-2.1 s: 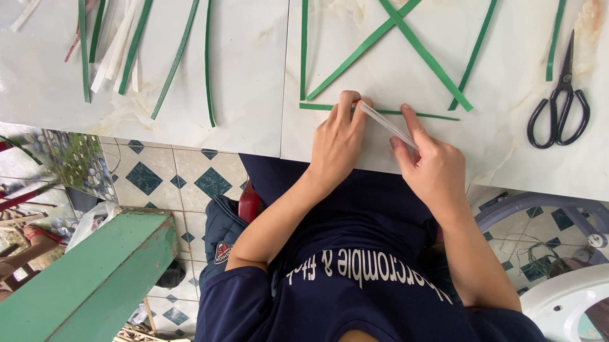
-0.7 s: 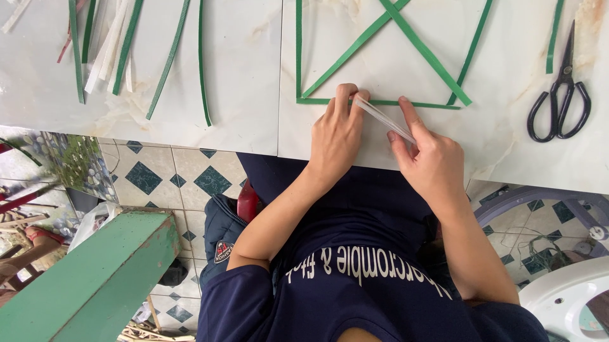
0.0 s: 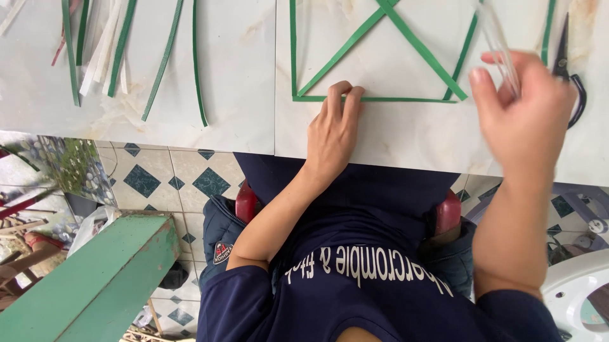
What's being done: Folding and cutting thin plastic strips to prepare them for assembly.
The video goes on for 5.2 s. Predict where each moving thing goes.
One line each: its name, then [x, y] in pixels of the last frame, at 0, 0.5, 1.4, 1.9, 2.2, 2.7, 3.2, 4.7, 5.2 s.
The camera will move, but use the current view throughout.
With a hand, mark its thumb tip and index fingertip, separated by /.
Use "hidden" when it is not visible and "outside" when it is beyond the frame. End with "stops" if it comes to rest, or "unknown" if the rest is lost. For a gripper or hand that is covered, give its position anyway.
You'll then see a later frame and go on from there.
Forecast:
bunch of translucent white strips: [499, 49] [420, 17] [401, 24] [402, 21] [459, 31] [576, 50] [366, 119] [509, 127] [538, 119]
translucent white strip: hidden hidden hidden hidden hidden hidden hidden [262, 108] [169, 89]
left hand: [347, 102]/[357, 92] [360, 103]/[359, 87] [359, 102]/[357, 86] [361, 101]/[357, 86] [360, 102]/[356, 84] [375, 129]/[355, 102] [364, 119]/[368, 134] [270, 101]/[266, 103] [190, 82]/[191, 85]
right hand: [475, 72]/[480, 64] [411, 50]/[434, 48] [408, 55]/[425, 48] [407, 57]/[425, 48] [427, 19]/[477, 43] [583, 48]/[549, 45] [370, 134]/[361, 146] [493, 126]/[487, 125] [569, 104]/[593, 95]

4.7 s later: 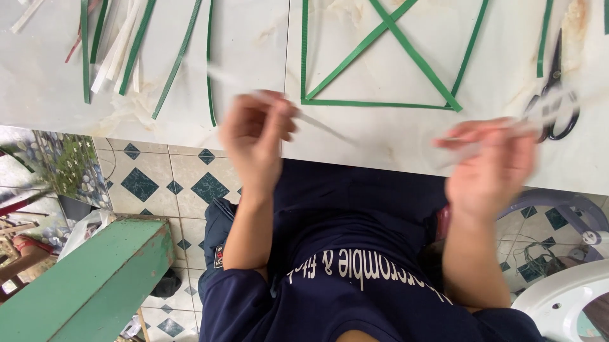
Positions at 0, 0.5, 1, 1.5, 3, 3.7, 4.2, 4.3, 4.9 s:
bunch of translucent white strips: [509, 131] [534, 126] [567, 118] [562, 137] [406, 180] [395, 179] [433, 154] [467, 148] [528, 144]
translucent white strip: [281, 106] [193, 88] [221, 85] [230, 86] [284, 211] stops
left hand: [286, 102]/[281, 104] [211, 82]/[211, 85] [222, 85]/[218, 86] [230, 84]/[228, 84] [403, 205]/[404, 197] [397, 196]/[392, 194] [347, 166]/[360, 158] [323, 150]/[327, 142] [283, 134]/[291, 126]
right hand: [494, 131]/[488, 130] [562, 113]/[584, 105] [595, 107]/[607, 112] [608, 125]/[605, 120] [400, 175]/[386, 189] [399, 186]/[377, 204] [426, 168]/[402, 167] [465, 157]/[441, 157] [523, 149]/[505, 138]

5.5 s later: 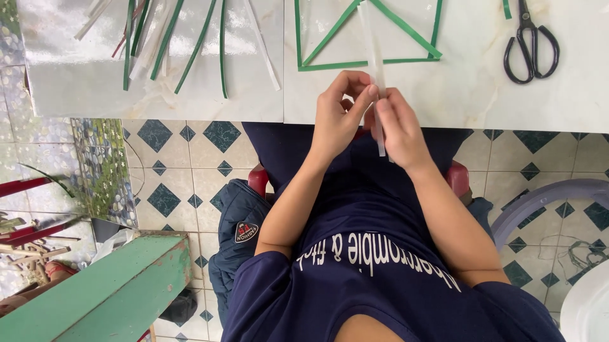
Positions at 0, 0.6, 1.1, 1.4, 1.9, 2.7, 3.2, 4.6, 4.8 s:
bunch of translucent white strips: [377, 84] [377, 96] [380, 85] [383, 85] [383, 89] [342, 54] stops
long translucent white strip: hidden hidden hidden hidden hidden [517, 71] [561, 55] [507, 38] [507, 40]
left hand: [375, 87]/[371, 84] [384, 95]/[393, 88] [382, 94]/[390, 90] [385, 96]/[388, 90] [391, 99]/[387, 96] [341, 73]/[350, 82] [341, 73]/[350, 89] stops
right hand: [383, 97]/[367, 106] [385, 105]/[365, 117] [387, 94]/[369, 106] [392, 98]/[370, 109] [387, 95]/[375, 120] [525, 65]/[526, 50] [587, 71]/[568, 53] [514, 28]/[513, 38] [511, 35]/[512, 41]

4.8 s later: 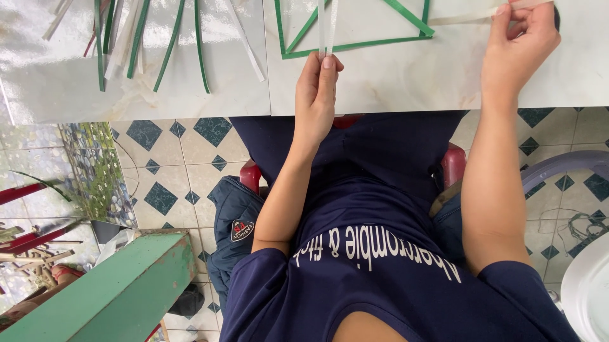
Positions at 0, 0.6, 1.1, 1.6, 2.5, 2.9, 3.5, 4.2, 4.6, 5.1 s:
bunch of translucent white strips: [326, 43] [324, 44] [341, 65] [349, 83] [339, 95] [348, 105] [360, 118] [360, 99] [362, 108] [370, 121]
long translucent white strip: [504, 10] [508, 13] [536, 38] [482, 62] [485, 61] [491, 115] [489, 107] [487, 65] [486, 71] [482, 63]
left hand: [328, 59]/[339, 76] [326, 59]/[337, 74] [362, 75]/[367, 85] [378, 90]/[376, 102] [379, 120]/[383, 114] [393, 118]/[391, 100] [387, 109]/[383, 100] [384, 103]/[384, 105] [386, 103]/[387, 101] [377, 109]/[374, 115]
right hand: [508, 5]/[509, 12] [511, 8]/[513, 14] [545, 30]/[550, 30] [427, 64]/[428, 66] [395, 95]/[396, 96] [394, 94]/[400, 97] [408, 93]/[391, 95] [407, 91]/[389, 99] [410, 87]/[398, 95] [397, 95]/[391, 101]

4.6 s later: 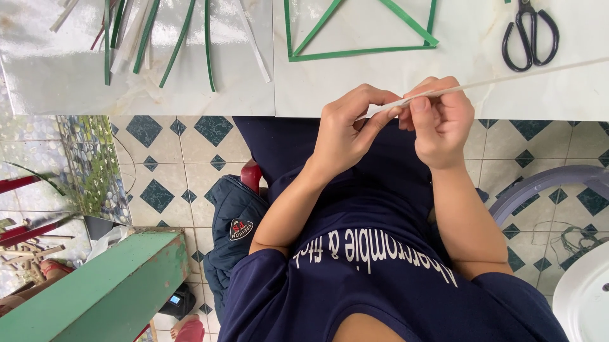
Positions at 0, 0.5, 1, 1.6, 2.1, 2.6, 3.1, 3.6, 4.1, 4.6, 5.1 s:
bunch of translucent white strips: [371, 112] [378, 125] [374, 100] [366, 89] [351, 69] [349, 66] [352, 61] [352, 61] [371, 66] [400, 36] [400, 34]
long translucent white strip: [495, 81] [490, 73] [491, 95] [491, 100] [506, 63] [546, 33] [484, 6] [488, 6] [486, 6] [490, 2] [501, 1]
left hand: [396, 107]/[397, 105] [385, 114]/[382, 119] [386, 107]/[388, 118] [389, 100]/[392, 109] [361, 79]/[375, 92] [333, 68]/[364, 83] [331, 69]/[364, 78] [332, 71]/[364, 77] [374, 77]/[389, 86] [405, 38]/[407, 70] [406, 36]/[424, 51]
right hand: [418, 94]/[406, 101] [405, 101]/[399, 107] [436, 88]/[417, 97] [428, 92]/[418, 97] [463, 62]/[447, 64] [529, 22]/[515, 22] [466, 2]/[460, 10] [457, 14]/[452, 20] stops

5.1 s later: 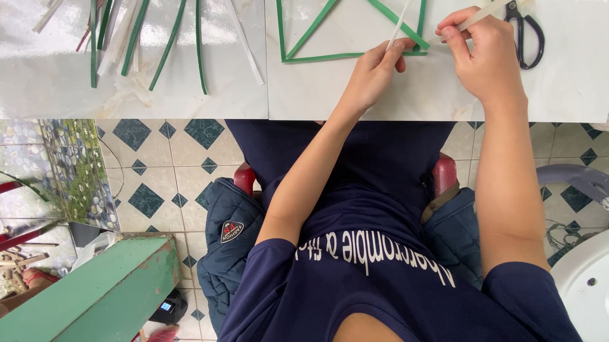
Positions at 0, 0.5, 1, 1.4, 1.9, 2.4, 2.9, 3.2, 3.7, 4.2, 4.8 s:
bunch of translucent white strips: [392, 40] [393, 41] [393, 41] [393, 40] [392, 40] [389, 39] [388, 39] [377, 36] [339, 57] [294, 82] [325, 98]
long translucent white strip: [489, 10] [491, 7] [484, 6] [484, 4] [486, 4] [484, 5] [507, 1] [554, 33] [583, 44] [468, 58] [363, 80]
green plastic strip: [376, 3] [374, 1] [373, 2] [372, 2] [371, 1] [373, 3] outside outside stops
left hand: [398, 42]/[416, 56] [401, 41]/[401, 73] [401, 41]/[401, 73] [401, 41]/[402, 73] [400, 41]/[401, 73] [398, 40]/[399, 70] [395, 40]/[410, 59] [377, 40]/[389, 74] [341, 69]/[359, 86] [301, 89]/[318, 87] [334, 90]/[329, 102]
right hand: [448, 26]/[440, 30] [443, 29]/[437, 32] [439, 30]/[435, 32] [438, 29]/[436, 33] [439, 29]/[436, 30] [439, 26]/[439, 28] [466, 20]/[465, 20] [537, 21]/[524, 19] [604, 36]/[576, 24] [440, 65]/[421, 51] [356, 103]/[340, 109]

